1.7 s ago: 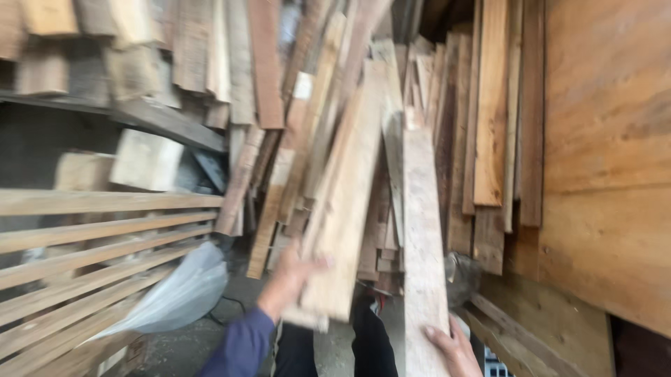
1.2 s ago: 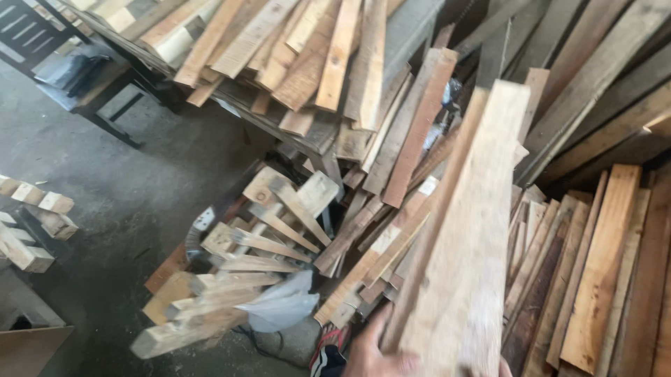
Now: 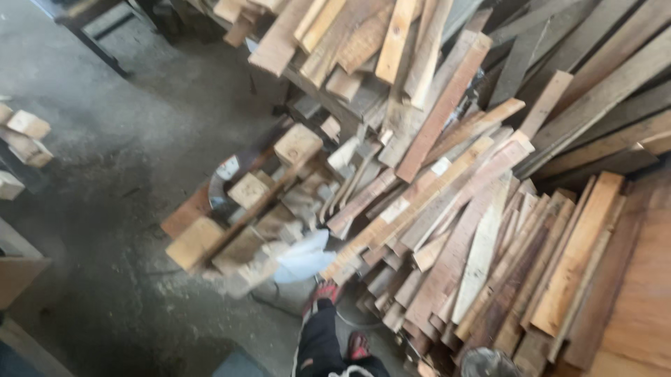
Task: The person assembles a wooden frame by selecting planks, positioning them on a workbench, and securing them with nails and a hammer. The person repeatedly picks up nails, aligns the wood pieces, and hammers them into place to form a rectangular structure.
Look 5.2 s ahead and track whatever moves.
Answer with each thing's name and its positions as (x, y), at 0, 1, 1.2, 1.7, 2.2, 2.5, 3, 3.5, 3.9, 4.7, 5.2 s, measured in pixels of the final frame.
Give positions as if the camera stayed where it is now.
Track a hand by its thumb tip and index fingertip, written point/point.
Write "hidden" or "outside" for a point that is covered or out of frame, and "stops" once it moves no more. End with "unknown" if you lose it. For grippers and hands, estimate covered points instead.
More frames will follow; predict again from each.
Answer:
orange-brown plank: hidden hidden hidden hidden (463, 68) (463, 68) (463, 68) (462, 16) (515, 32) (522, 49) (522, 49)
left hand: (214, 363)/(201, 363) (139, 336)/(140, 343) (149, 239)/(150, 242) (160, 48)/(162, 42) outside outside outside outside outside outside outside
right hand: (432, 247)/(432, 250) (248, 314)/(254, 309) (232, 246)/(235, 244) (189, 75)/(192, 70) outside outside outside outside outside (486, 4)/(513, 11) outside

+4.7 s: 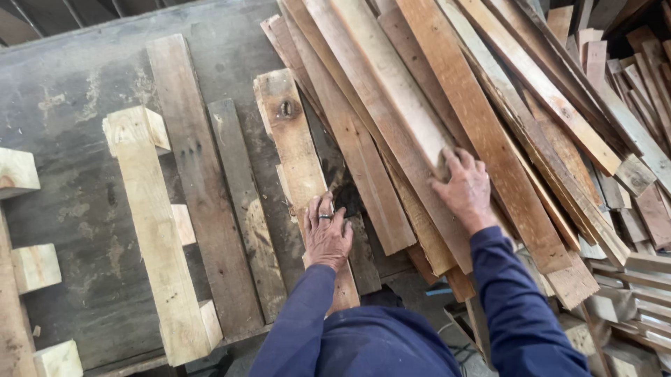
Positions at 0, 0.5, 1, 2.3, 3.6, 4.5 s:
wide plank with one reddish face: hidden (368, 143) (156, 150) outside outside outside
pale pinkish plank: hidden hidden hidden (144, 129) outside outside
left hand: (349, 223)/(343, 208) (339, 223)/(332, 204) (197, 211)/(186, 193) (31, 205)/(12, 173) outside outside
right hand: (428, 182)/(446, 146) (416, 208)/(420, 188) (242, 222)/(240, 199) (193, 135)/(191, 98) (111, 251)/(129, 171) (88, 263)/(85, 170)

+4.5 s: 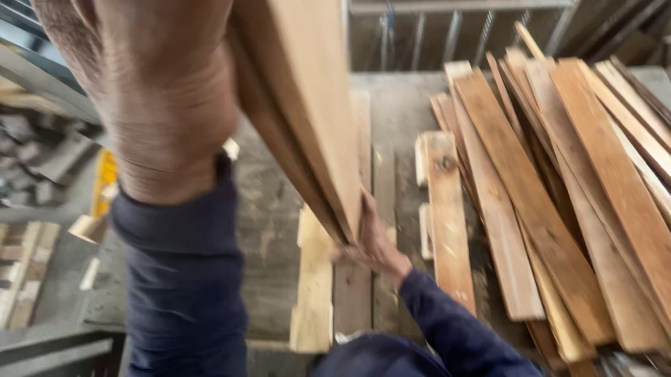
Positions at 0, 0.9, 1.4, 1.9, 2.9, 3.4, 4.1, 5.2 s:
wide plank with one reddish face: (294, 131) (285, 229) (275, 215) (283, 283) (279, 293) (262, 304) (275, 307) (280, 296)
pale pinkish plank: (320, 105) (333, 150) (250, 89) stops
left hand: (221, 29)/outside (177, 211)/(198, 196) (212, 211)/(236, 195) (240, 279)/(204, 297) (197, 275)/(190, 276) (192, 287)/(145, 274) (219, 319)/(191, 278) (243, 318)/(231, 256)
right hand: (330, 258)/(363, 184) (337, 164)/(334, 130) (355, 220)/(349, 203) (363, 276)/(366, 271) (349, 283)/(361, 284) (339, 317)/(347, 283) (353, 340)/(353, 305) (368, 329)/(369, 291)

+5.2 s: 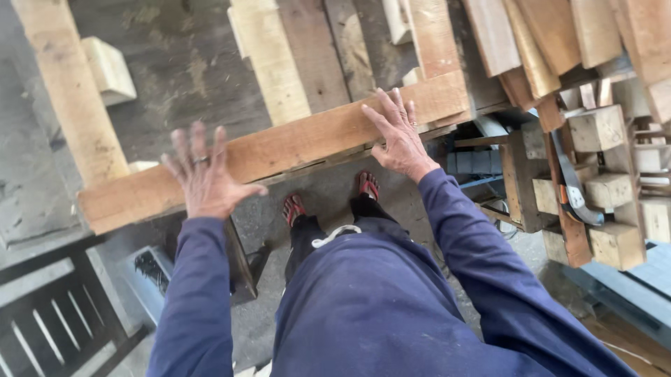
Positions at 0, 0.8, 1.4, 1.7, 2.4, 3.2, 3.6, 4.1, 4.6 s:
wide plank with one reddish face: (288, 149) (291, 138) (304, 134) (317, 134) (354, 136) (329, 148) (291, 109) (291, 109) hidden
knotted plank with attached blocks: (432, 31) (432, 31) (432, 31) (432, 31) (430, 20) outside outside hidden hidden
left hand: (259, 195)/(211, 135) (108, 209)/(92, 209) (112, 197)/(83, 205) (353, 144)/(333, 110) (447, 128)/(456, 93) (454, 133)/(458, 94) (411, 169)/(408, 162) (219, 302)/(219, 287) (109, 327)/(115, 320)
right hand: (383, 151)/(372, 111) (462, 99)/(462, 96) (475, 102)/(470, 99) (489, 57)/(474, 57) (447, 52)/(437, 44) (463, 62)/(450, 61) (423, 161)/(414, 158) (251, 273)/(245, 273) (111, 293)/(102, 294)

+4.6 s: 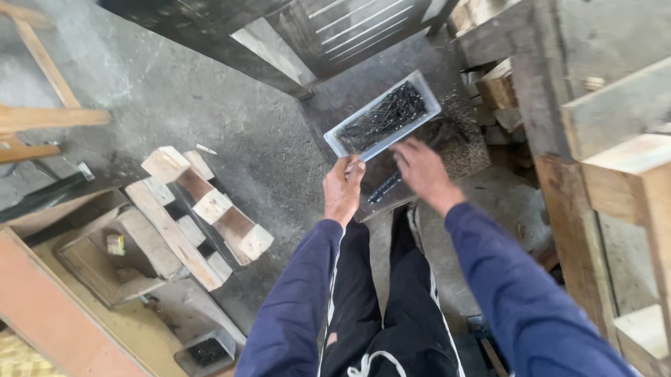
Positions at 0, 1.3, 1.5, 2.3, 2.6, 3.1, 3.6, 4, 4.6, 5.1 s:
handful of dark nails: hidden (369, 139) (365, 144) (355, 156) (359, 160) (350, 150) (354, 160) (356, 161) (352, 164) (363, 169)
left hand: (360, 163)/(356, 156) (356, 125)/(369, 130) (352, 126)/(367, 131) (336, 133)/(351, 135) (340, 137)/(350, 138) (328, 141)/(342, 140) (316, 139)/(338, 146) (320, 139)/(338, 142) (330, 142)/(347, 153) (341, 145)/(361, 147)
right hand: (397, 156)/(391, 145) (367, 145)/(371, 138) (367, 153)/(361, 135) (375, 142)/(378, 137) (381, 140)/(383, 133) (360, 160)/(364, 147) (363, 164)/(369, 167) (380, 165)/(383, 170) (378, 137)/(374, 129) (380, 137)/(381, 132)

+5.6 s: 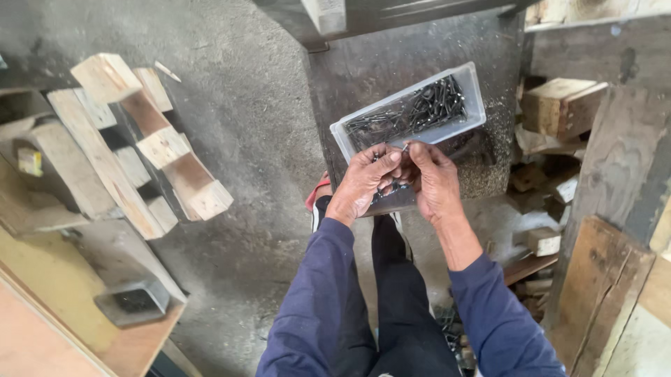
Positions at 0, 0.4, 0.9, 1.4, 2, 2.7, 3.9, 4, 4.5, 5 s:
handful of dark nails: (394, 168) (380, 181) (422, 232) outside outside outside outside (603, 372) hidden hidden
claw hammer with black handle: (456, 157) (420, 155) (435, 248) outside outside outside outside outside outside outside
left hand: (394, 153)/(395, 161) (388, 156)/(391, 158) (439, 205)/(454, 197) (558, 375)/outside outside outside outside outside/(603, 368) (574, 372)/(619, 366) (571, 370)/(619, 366)
right hand: (417, 152)/(410, 150) (379, 169)/(397, 173) (407, 275)/(412, 271) outside outside outside outside outside outside outside

